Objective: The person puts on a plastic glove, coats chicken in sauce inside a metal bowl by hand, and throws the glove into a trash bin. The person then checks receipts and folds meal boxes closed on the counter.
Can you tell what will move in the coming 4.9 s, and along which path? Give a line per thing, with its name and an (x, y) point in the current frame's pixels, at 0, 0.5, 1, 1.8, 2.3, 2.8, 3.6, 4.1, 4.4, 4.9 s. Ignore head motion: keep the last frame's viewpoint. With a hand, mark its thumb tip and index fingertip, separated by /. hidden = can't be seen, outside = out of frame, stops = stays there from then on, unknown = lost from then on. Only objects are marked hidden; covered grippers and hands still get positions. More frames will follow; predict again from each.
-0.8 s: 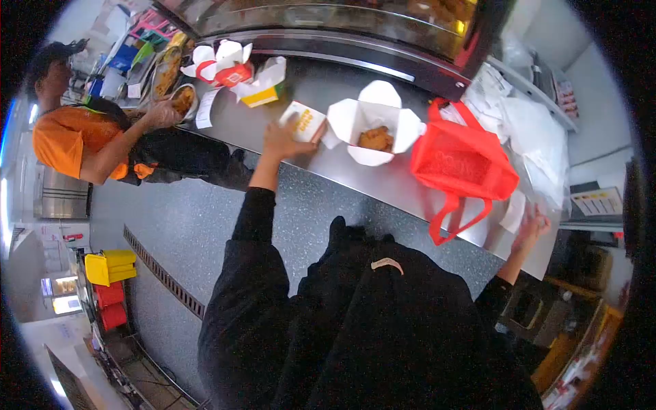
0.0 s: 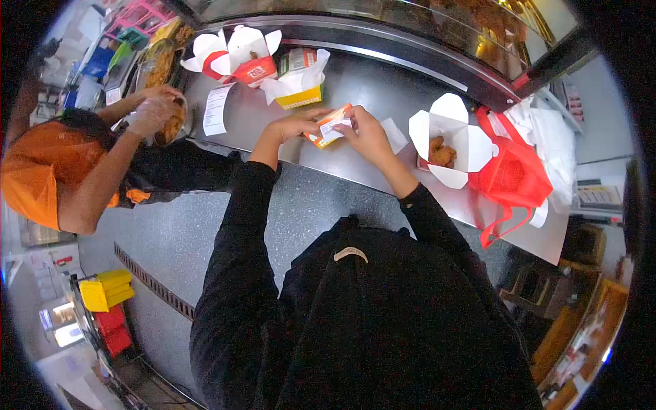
red fried chicken box with white-lined flaps: (447, 146) (447, 146) (449, 145) (441, 150) (440, 159) (445, 160) stops
left hand: (323, 134)/(330, 112) (331, 153)/(336, 118) (420, 111)/(432, 111) (439, 140)/(434, 111) (432, 151)/(432, 134) (432, 160)/(445, 152) (442, 163)/(450, 120) (440, 183)/(453, 134) (452, 162)/(450, 136) (448, 150)/(448, 143)
right hand: (337, 129)/(348, 120) (368, 143)/(366, 116) (461, 183)/(460, 176) (449, 175)/(459, 156) (458, 187)/(459, 162) (461, 166)/(458, 163) (469, 164)/(487, 142) (459, 166)/(467, 141) stops

